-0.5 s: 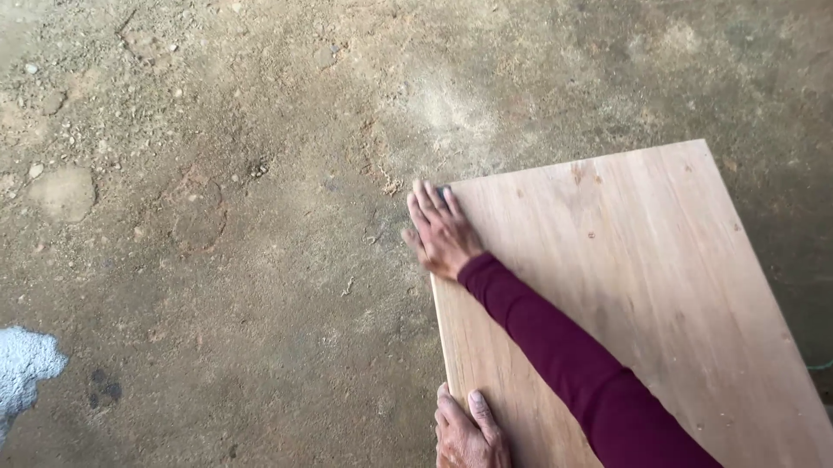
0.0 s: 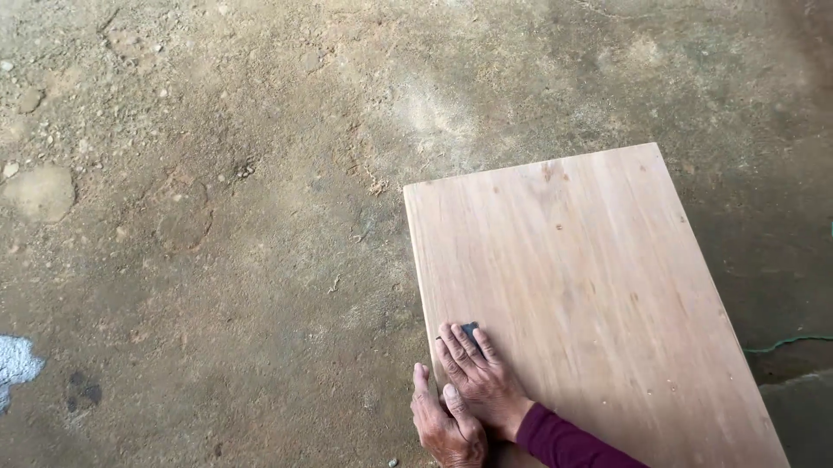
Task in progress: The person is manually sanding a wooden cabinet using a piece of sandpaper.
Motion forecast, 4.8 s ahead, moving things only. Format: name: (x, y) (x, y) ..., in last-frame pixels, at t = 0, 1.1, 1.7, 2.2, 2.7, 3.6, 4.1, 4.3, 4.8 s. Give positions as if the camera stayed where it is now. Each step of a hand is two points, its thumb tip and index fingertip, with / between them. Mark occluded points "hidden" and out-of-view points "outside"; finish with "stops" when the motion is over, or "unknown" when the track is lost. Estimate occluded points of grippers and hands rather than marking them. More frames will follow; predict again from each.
small dark piece of sandpaper: (465, 337) (593, 355) (694, 362) (700, 295) (651, 206) (685, 253) (655, 185) (664, 216) (708, 314)
left hand: (446, 383)/(414, 366) (445, 369)/(417, 359) (604, 349)/(571, 312) (628, 273)/(602, 236) (627, 274)/(602, 236) (620, 281)/(595, 242) (621, 280)/(595, 241) (623, 279)/(597, 241) (628, 274)/(602, 237)
right hand: (444, 369)/(436, 332) (550, 396)/(565, 342) (645, 387)/(669, 337) (683, 319)/(701, 269) (666, 214)/(653, 191) (702, 244)/(663, 225) (680, 183)/(646, 169) (682, 204)/(646, 188) (733, 362)/(694, 332)

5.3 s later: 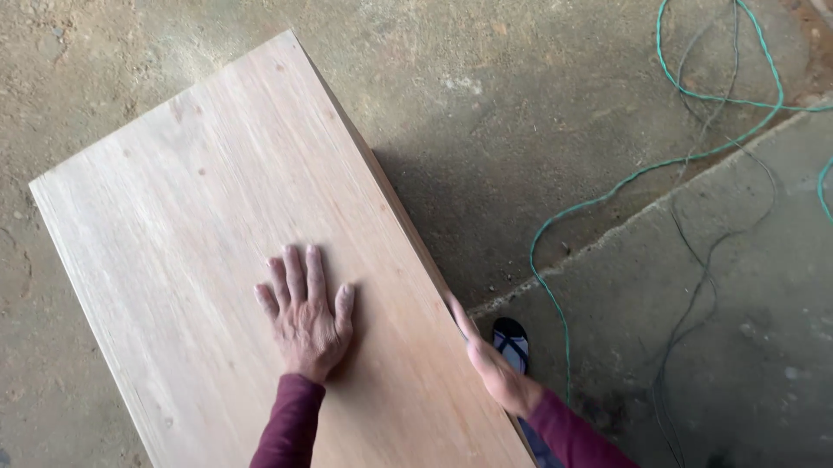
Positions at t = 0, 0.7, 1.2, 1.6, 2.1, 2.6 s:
small dark piece of sandpaper: (456, 317) outside (475, 354) (413, 266) (310, 45) (421, 282)
left hand: (345, 281)/(307, 244) (368, 323)/(335, 283) (323, 335)/(296, 301) (256, 373)/(215, 348) (284, 375)/(249, 359) (286, 348)/(258, 335)
right hand: (473, 339)/(456, 295) outside/(523, 413) (438, 388)/(446, 334) (382, 304)/(382, 253) (281, 80)/(284, 35) (396, 309)/(389, 278)

